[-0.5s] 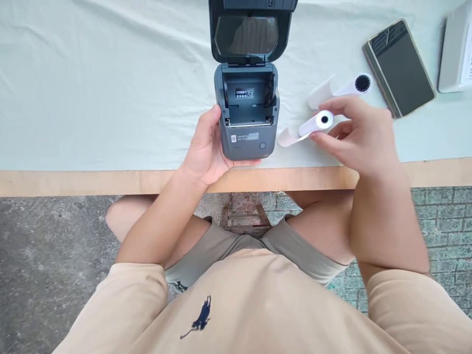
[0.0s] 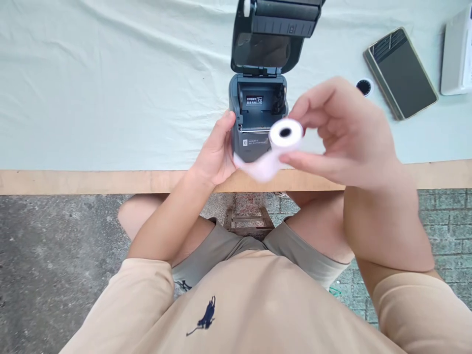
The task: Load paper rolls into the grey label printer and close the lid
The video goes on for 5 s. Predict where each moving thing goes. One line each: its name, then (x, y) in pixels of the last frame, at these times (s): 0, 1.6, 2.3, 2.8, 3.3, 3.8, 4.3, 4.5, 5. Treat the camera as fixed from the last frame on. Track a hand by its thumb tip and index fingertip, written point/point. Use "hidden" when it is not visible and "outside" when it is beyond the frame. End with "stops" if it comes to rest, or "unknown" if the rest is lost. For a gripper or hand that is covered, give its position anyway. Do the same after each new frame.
grey label printer: (259, 110) (261, 118) (256, 118) (259, 109) (259, 114) (249, 106) (253, 105) (254, 104) (260, 105)
white paper roll with small core: (284, 138) (262, 141) (254, 142) (260, 115) (264, 126) (345, 97) (305, 134) stops
white paper roll with wide black core: (361, 88) (361, 88) (361, 88) (361, 88) (361, 88) (361, 88) (361, 88) (354, 91) (280, 119)
left hand: (229, 106)/(259, 114) (258, 137)/(251, 116) (227, 112)/(255, 117) (228, 110)/(254, 115) (237, 114)/(255, 117) (219, 100)/(253, 111) (236, 111)/(256, 111) (237, 112)/(257, 111) (250, 120)/(253, 113)
right hand: (278, 160)/(285, 131) (277, 110)/(278, 77) (262, 138)/(261, 79) outside/(364, 58) (268, 122)/(274, 121) (316, 118)/(319, 102) (357, 106)/(375, 85) (337, 105)/(348, 89) (269, 142)/(268, 128)

